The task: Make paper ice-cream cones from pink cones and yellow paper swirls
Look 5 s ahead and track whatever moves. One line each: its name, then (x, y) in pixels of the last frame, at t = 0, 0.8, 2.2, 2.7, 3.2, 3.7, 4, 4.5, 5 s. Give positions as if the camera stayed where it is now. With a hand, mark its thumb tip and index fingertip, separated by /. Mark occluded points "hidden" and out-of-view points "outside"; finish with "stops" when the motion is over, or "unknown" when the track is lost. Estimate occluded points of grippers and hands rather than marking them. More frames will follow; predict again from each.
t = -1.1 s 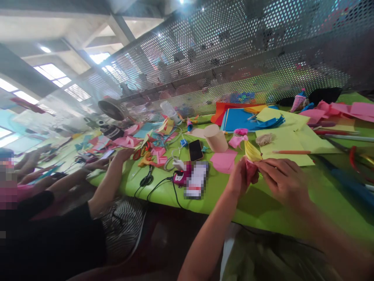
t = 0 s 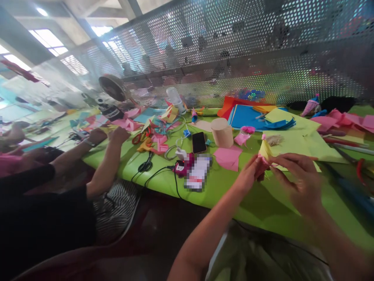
pink paper cone with yellow swirl: (264, 156) (265, 154) (263, 158) (265, 160) (265, 160) (262, 162) (261, 163) (267, 168) (267, 167)
left hand: (264, 157)/(266, 162) (266, 157)/(270, 157) (266, 165)/(264, 158) (265, 164)/(264, 160) (272, 164)/(267, 160) (262, 162)/(265, 161) (262, 166)/(264, 161) (264, 174)/(266, 161) (266, 174)/(267, 162)
right hand: (274, 167)/(270, 158) (270, 167)/(265, 156) (277, 167)/(276, 167) (279, 167)/(278, 165) (278, 167)/(277, 165) (278, 167)/(280, 163) (282, 167)/(280, 165) (286, 166)/(282, 171) (286, 166)/(281, 171)

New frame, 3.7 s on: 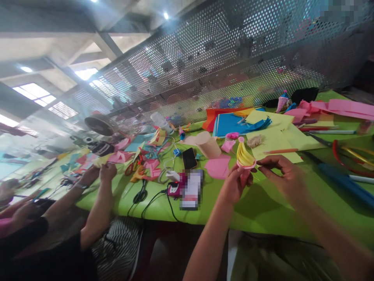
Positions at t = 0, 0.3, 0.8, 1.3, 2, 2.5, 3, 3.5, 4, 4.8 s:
pink paper cone with yellow swirl: (245, 165) (244, 167) (250, 171) (250, 170) (250, 166) (253, 165) (254, 165) (258, 165) (263, 165) (269, 168)
left hand: (244, 166)/(249, 164) (244, 170)/(248, 164) (249, 178)/(250, 164) (250, 177)/(251, 164) (249, 173)/(251, 168) (254, 174)/(254, 166) (257, 175)/(256, 165) (265, 179)/(257, 159) (266, 178)/(260, 158) (266, 180)/(264, 162)
right hand: (260, 168)/(260, 163) (262, 167)/(261, 165) (263, 166)/(263, 171) (263, 166)/(262, 171) (258, 170)/(258, 162) (256, 170)/(259, 163) (258, 169)/(260, 160) (257, 170)/(262, 157) (259, 167)/(263, 156) (263, 162)/(267, 152)

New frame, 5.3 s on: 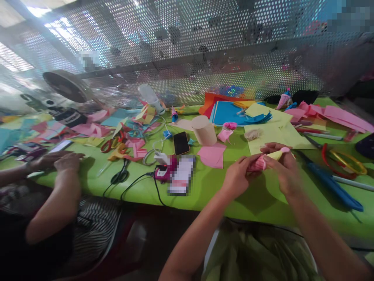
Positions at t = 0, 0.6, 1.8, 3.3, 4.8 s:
pink paper cone with yellow swirl: (266, 161) (259, 157) (249, 152) (244, 149) (246, 149)
left hand: (260, 173)/(260, 155) (260, 169)/(257, 153) (252, 156)/(251, 156) (246, 156)/(245, 155) (251, 158)/(244, 150)
right hand: (262, 156)/(267, 146) (259, 158)/(266, 145) (266, 159)/(268, 149) (253, 166)/(245, 151) (253, 165)/(246, 150)

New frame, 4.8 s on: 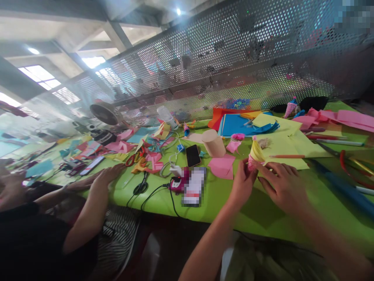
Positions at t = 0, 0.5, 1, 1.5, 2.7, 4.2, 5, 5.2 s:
pink paper cone with yellow swirl: (254, 159) (255, 160) (258, 159) (259, 159) (258, 158) (261, 149) (259, 151) (260, 152)
right hand: (262, 176)/(254, 160) (262, 176)/(256, 158) (257, 179)/(255, 157) (259, 177)/(257, 157) (257, 177)/(253, 158) (274, 166)/(267, 148) stops

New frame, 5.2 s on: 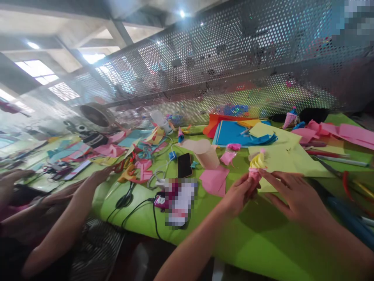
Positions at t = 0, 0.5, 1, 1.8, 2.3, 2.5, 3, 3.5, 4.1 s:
left hand: (254, 177)/(257, 179) (252, 177)/(256, 179) (252, 176)/(256, 181) (253, 177)/(257, 184) (254, 178)/(258, 180) (254, 178)/(258, 177) (259, 179)/(256, 173) (258, 180)/(252, 172) (259, 184)/(252, 170)

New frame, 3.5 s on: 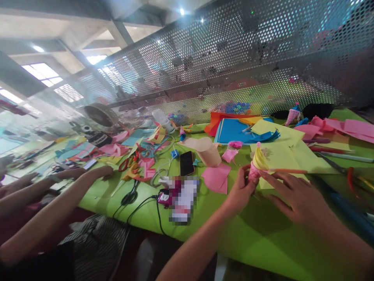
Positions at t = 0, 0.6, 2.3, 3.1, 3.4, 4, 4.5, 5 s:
pink paper cone with yellow swirl: (257, 167) (260, 169) (254, 194) stops
small packet of light pink clay: (230, 155) (230, 155) (233, 152) (256, 168) (253, 168) stops
left hand: (260, 176)/(254, 168) (261, 180)/(254, 167) (232, 156)/(229, 147) (258, 174)/(254, 162) (255, 172)/(253, 164) (255, 171)/(253, 168) stops
right hand: (272, 192)/(263, 172) (270, 194)/(261, 171) (297, 182)/(292, 165) (266, 172)/(262, 162) (261, 173)/(261, 164) (262, 172)/(259, 169) (264, 172)/(265, 173) (260, 172)/(268, 174)

